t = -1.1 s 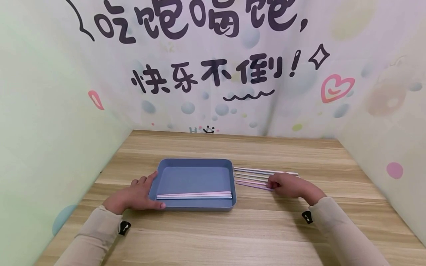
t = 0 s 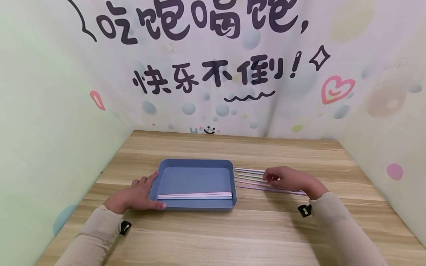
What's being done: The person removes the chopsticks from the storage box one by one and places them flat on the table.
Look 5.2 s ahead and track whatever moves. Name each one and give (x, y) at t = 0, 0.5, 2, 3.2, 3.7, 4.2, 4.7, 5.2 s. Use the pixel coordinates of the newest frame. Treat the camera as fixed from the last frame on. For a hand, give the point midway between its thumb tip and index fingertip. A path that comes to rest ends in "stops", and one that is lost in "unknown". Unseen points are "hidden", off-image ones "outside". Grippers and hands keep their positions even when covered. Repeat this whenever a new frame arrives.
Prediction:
pink chopstick: (195, 194) (195, 194) (195, 194) (197, 190) (197, 189) (196, 182) (201, 174) (216, 175)
right hand: (267, 182) (243, 176) (197, 192) (197, 191) (197, 190) (198, 183) (202, 177) (217, 176)

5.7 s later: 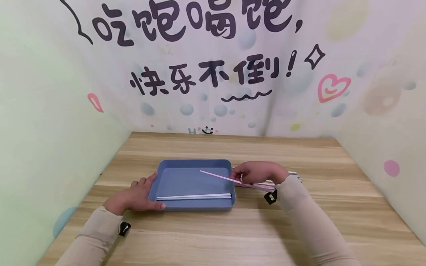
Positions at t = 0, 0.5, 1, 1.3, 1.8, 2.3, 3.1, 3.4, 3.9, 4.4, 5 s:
pink chopstick: (237, 181) (256, 185) (270, 188) (272, 189) (272, 189) (271, 191) stops
right hand: (239, 182) (257, 184) (271, 187) (273, 188) (273, 189) (273, 190) (274, 191) (273, 191) (271, 189) (256, 181) (229, 178)

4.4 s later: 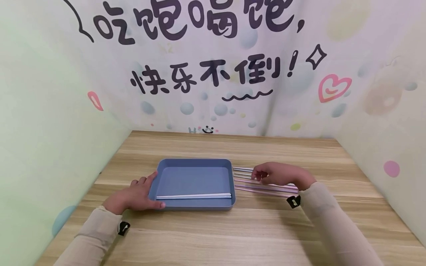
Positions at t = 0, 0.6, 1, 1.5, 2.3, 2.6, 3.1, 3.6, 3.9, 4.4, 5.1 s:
white chopstick: (194, 194) (194, 194) (194, 194) (194, 194) (194, 194) (194, 194) (194, 194) (196, 191) (195, 191) (195, 186) (197, 176)
right hand: (257, 181) (230, 177) (215, 175) (205, 176) (194, 187) (193, 193) (194, 193) (194, 192) (195, 191) (195, 186) (196, 177)

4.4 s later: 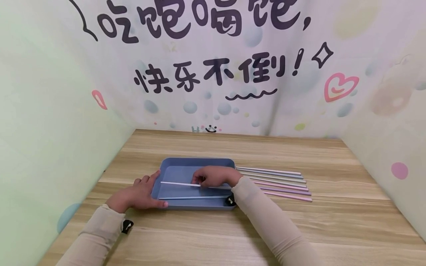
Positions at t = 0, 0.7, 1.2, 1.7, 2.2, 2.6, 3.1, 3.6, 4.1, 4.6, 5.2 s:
white chopstick: (198, 185) (200, 176) (204, 170) (224, 172) (251, 181) (269, 188) (278, 192) (277, 194) (276, 194) (276, 200) (276, 201)
right hand: (198, 186) (199, 176) (205, 171) (223, 173) (251, 181) (269, 187) (279, 192) (277, 193) (274, 193) stops

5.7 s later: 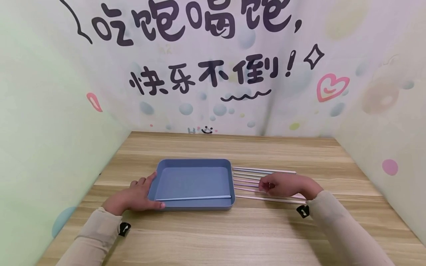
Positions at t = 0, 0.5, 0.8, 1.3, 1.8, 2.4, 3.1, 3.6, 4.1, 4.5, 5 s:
light blue chopstick: (194, 197) (194, 197) (194, 197) (194, 197) (194, 197) (193, 197) (194, 191) (193, 188) (193, 187) (192, 183) (195, 177)
right hand: (265, 192) (234, 186) (220, 184) (200, 183) (191, 192) (193, 197) (193, 192) (192, 189) (192, 187) (193, 183) (195, 178)

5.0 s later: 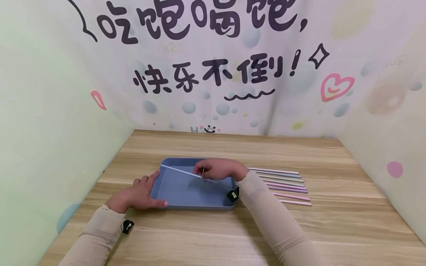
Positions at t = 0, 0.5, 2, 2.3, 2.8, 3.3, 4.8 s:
light blue chopstick: (198, 176) (206, 172) (261, 187) (273, 194) (276, 199) (276, 202) (275, 207)
right hand: (199, 177) (208, 173) (261, 187) (272, 193) (278, 199) (275, 201) (274, 196)

